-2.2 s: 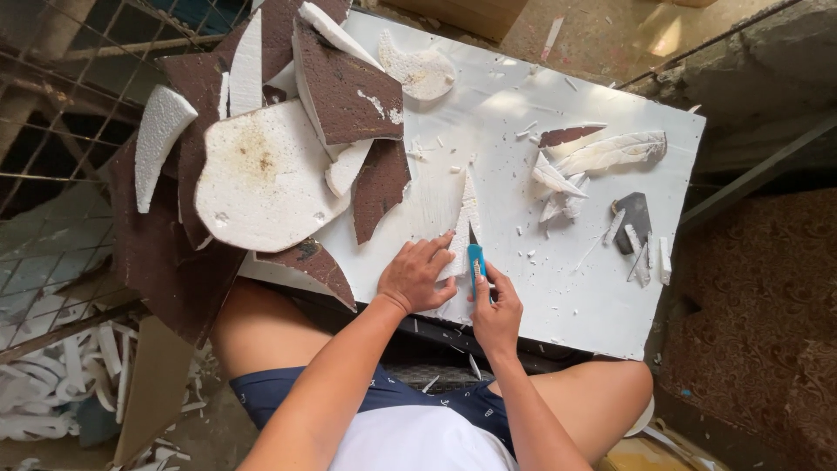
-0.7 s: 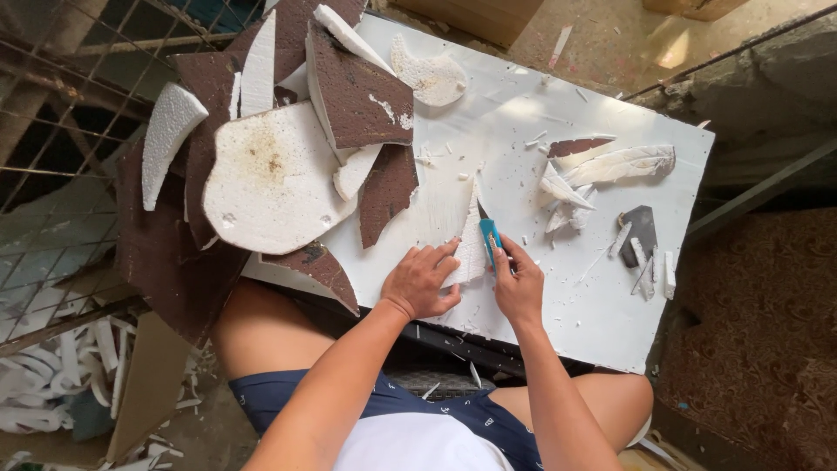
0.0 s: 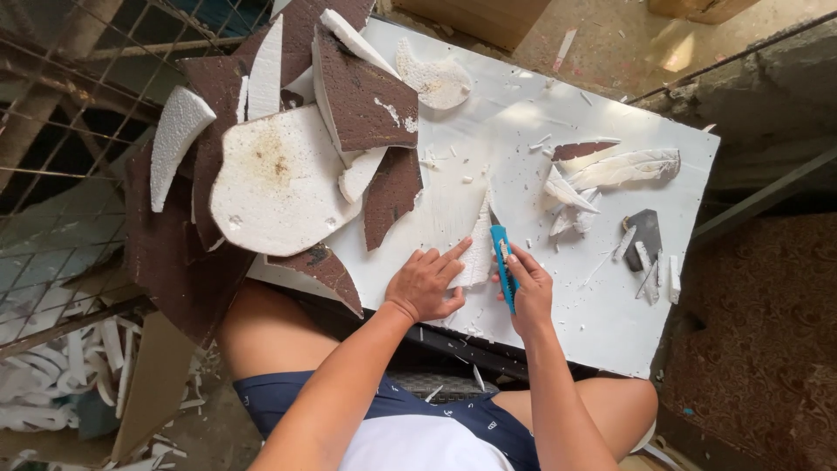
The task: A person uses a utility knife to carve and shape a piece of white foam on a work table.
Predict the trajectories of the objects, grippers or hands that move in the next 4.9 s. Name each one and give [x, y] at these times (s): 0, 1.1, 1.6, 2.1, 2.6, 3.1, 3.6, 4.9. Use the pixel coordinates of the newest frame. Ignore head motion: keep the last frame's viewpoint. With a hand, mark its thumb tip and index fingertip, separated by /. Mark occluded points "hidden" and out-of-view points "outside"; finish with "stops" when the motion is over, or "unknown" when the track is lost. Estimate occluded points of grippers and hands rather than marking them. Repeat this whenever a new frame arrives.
blue utility knife: [501, 251] [495, 273] [505, 225] [507, 225] [508, 226] [506, 226] [501, 239] [531, 229]
left hand: [458, 290]/[458, 269] [457, 290]/[458, 268] [458, 289]/[459, 269] [457, 289]/[459, 268] [458, 289]/[459, 268] [457, 289]/[458, 268] [457, 289]/[459, 268] [457, 271]/[460, 235]
right hand: [511, 257]/[506, 244] [504, 292]/[504, 274] [514, 240]/[513, 225] [515, 240]/[514, 225] [515, 240]/[515, 223] [515, 239]/[515, 221] [509, 253]/[510, 238] [522, 255]/[536, 224]

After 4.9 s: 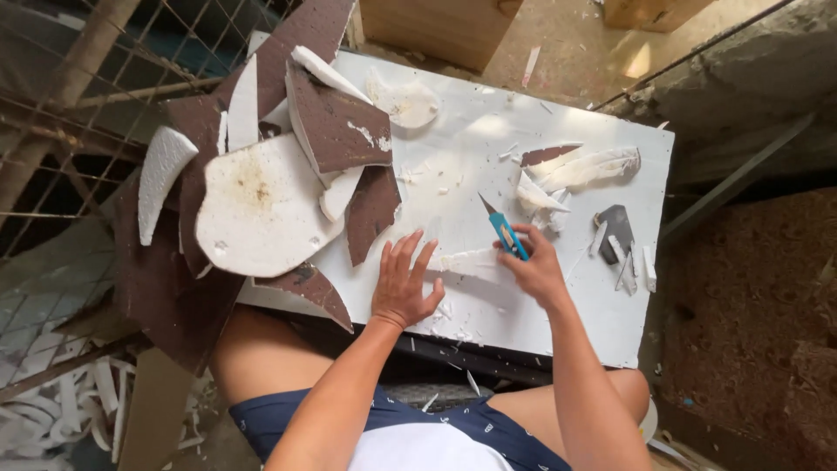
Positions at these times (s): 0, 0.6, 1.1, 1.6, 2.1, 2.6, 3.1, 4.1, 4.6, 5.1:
blue utility knife: [505, 233] [492, 239] [475, 244] [471, 270] [470, 269] [465, 278] [468, 296] [490, 243] [448, 229] [521, 331]
tapered white foam wedge: [464, 262] [452, 220] [454, 227] [452, 223] [450, 222] [451, 221] [452, 220] [452, 220] [453, 208] [453, 225]
right hand: [499, 258]/[509, 227] [477, 251]/[495, 238] [475, 256]/[481, 236] [464, 283]/[476, 256] [465, 281]/[476, 254] [462, 295]/[472, 268] [467, 315]/[472, 286] [465, 260]/[480, 257] [445, 253]/[456, 249] [500, 350]/[507, 357]

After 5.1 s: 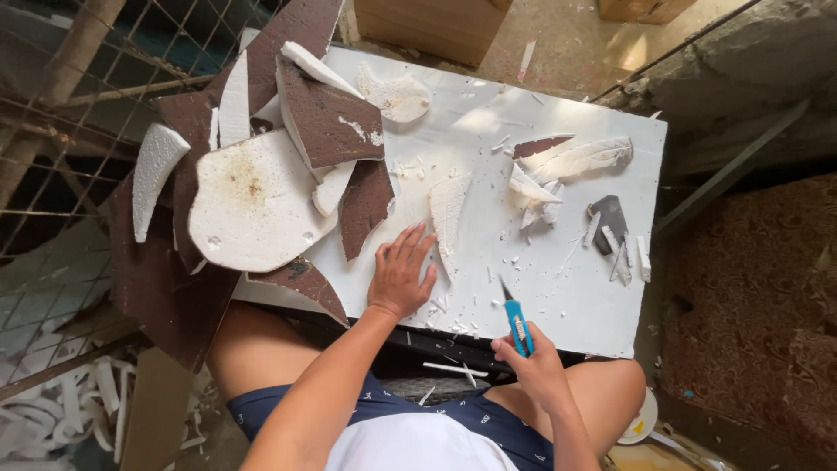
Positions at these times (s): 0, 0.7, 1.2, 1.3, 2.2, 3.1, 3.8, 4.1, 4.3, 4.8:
blue utility knife: [517, 322] [497, 249] [471, 279] [459, 285] [450, 279] [453, 279] [460, 212] [529, 235] [500, 311] [493, 307]
tapered white foam wedge: [447, 218] [459, 259] [429, 270] [430, 269] [428, 267] [428, 268] [428, 275] [425, 279] [425, 279] [452, 318]
left hand: [433, 266]/[434, 236] [441, 265]/[453, 244] [437, 250]/[427, 236] [436, 247]/[428, 235] [442, 246]/[436, 236] [438, 247]/[433, 236] [445, 258]/[440, 247] [437, 256]/[435, 245] [437, 254]/[436, 245] [409, 198]/[419, 196]
right hand: [495, 341]/[503, 348] [464, 269]/[485, 267] [472, 285]/[468, 270] [458, 290]/[461, 269] [450, 281]/[453, 258] [454, 280]/[454, 257] [438, 230]/[464, 203] [498, 236]/[505, 236] [472, 311]/[486, 324] [459, 322]/[483, 327]

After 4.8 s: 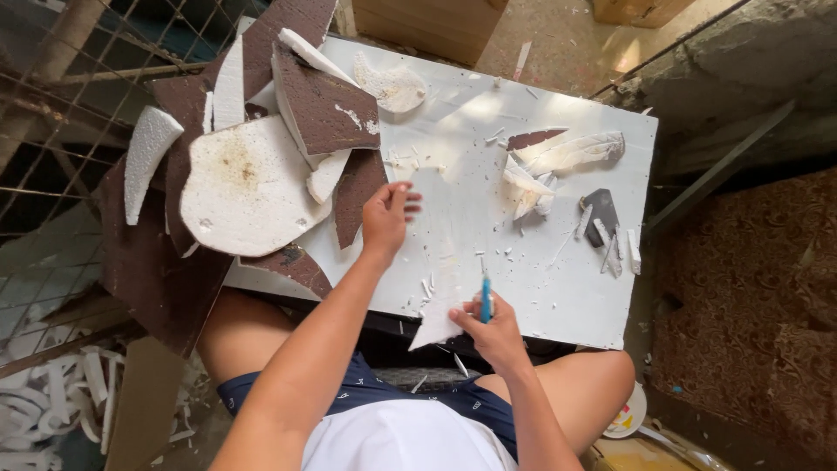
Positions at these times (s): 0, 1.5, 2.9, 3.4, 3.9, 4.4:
blue utility knife: [485, 296] [471, 217] [456, 244] [442, 241] stops
tapered white foam wedge: [445, 306] [436, 227] [423, 206] [419, 195] stops
left hand: [404, 187]/[414, 186] [434, 269]/[428, 232] [431, 248]/[431, 214] stops
right hand: [452, 310]/[476, 315] [441, 235]/[458, 225] [452, 269]/[463, 231] [438, 266]/[446, 226] [435, 261]/[439, 221] [435, 267]/[439, 227]

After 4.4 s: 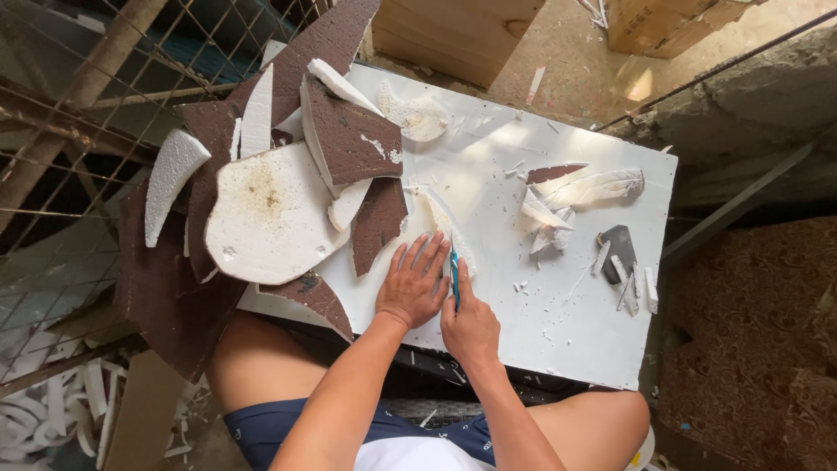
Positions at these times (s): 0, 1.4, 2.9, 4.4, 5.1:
blue utility knife: [455, 273] [461, 269] [469, 275] [473, 288] [465, 280]
right hand: [452, 301]/[458, 260] [460, 292]/[467, 261] [468, 297]/[477, 267] [469, 315]/[484, 279] [460, 313]/[471, 273]

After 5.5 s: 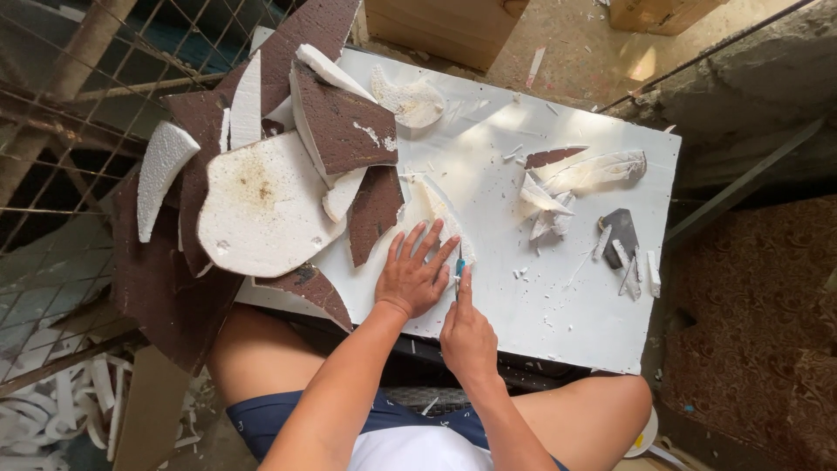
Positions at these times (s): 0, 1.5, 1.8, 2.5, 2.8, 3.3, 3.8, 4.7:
blue utility knife: [460, 268] [467, 278] [465, 278] [462, 286] [461, 288] [470, 282] stops

